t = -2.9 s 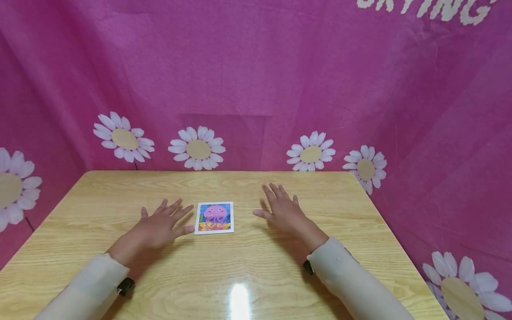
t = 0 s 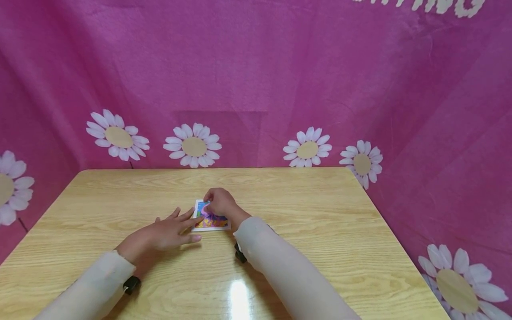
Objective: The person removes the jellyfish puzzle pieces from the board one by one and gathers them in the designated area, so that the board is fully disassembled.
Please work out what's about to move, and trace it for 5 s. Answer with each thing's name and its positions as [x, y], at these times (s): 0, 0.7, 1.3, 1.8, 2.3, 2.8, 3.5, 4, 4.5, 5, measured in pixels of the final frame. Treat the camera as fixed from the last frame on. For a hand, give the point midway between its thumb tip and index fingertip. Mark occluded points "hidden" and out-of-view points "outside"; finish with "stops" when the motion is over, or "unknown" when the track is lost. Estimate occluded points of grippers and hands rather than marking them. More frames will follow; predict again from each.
blue and pink corner puzzle piece: [202, 206] [202, 206] [202, 206] [203, 206] [204, 204] [204, 204] [205, 202] [213, 199] [223, 199] [235, 200]
right hand: [210, 204] [210, 205] [210, 204] [212, 202] [211, 201] [210, 199] [213, 197] [220, 194] [230, 194] [241, 194]

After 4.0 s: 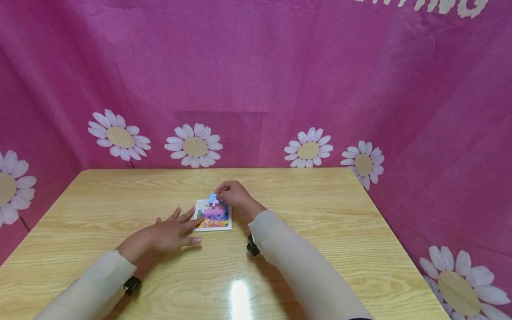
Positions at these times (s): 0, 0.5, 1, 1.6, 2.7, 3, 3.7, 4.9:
blue and pink corner puzzle piece: [214, 199] [224, 199] [236, 200] [240, 202] stops
right hand: [221, 194] [231, 194] [242, 195] [245, 196] [246, 198] [246, 197] [236, 196] [223, 204]

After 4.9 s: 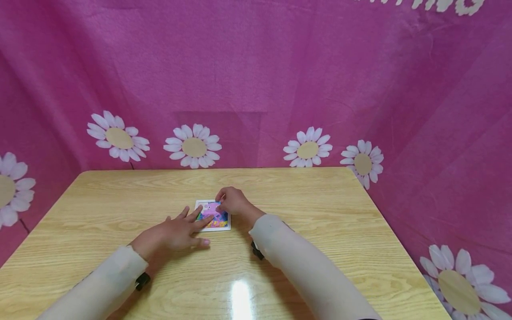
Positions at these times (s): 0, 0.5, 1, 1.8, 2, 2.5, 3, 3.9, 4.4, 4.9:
pink jellyfish head puzzle piece: [213, 206] [213, 206] [212, 205] [214, 203] [217, 202] [229, 199] [243, 198] [253, 200] stops
right hand: [222, 204] [222, 204] [221, 201] [223, 199] [226, 198] [236, 195] [249, 194] [260, 196] stops

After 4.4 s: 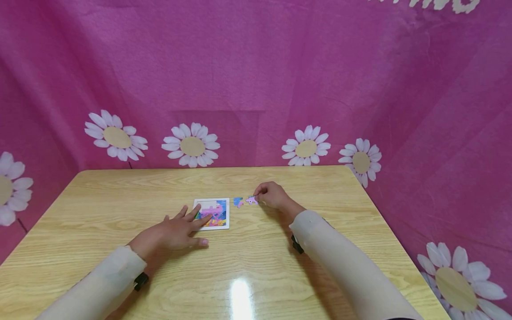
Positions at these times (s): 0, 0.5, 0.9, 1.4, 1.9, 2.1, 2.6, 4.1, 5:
right hand: [259, 196] [259, 196] [259, 196] [258, 193] [253, 192] [248, 193] [232, 202] [223, 207] [223, 200]

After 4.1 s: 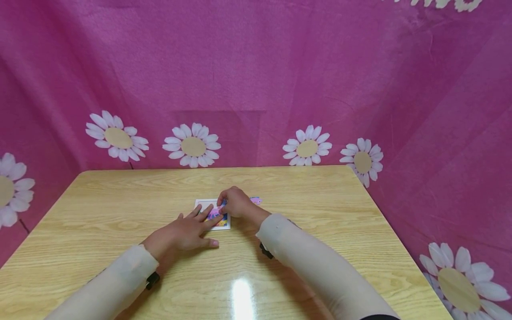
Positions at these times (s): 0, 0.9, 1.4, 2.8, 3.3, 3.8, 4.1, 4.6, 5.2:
blue corner puzzle piece with pink edge: [223, 204] [222, 202] [229, 198] [266, 199] stops
right hand: [224, 208] [224, 200] [231, 196] [266, 191] [269, 195] stops

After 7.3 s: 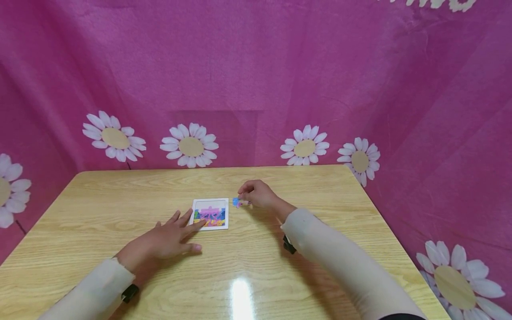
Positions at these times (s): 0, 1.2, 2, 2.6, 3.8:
right hand: [243, 194] [214, 208] [211, 211] [211, 209] [207, 208]

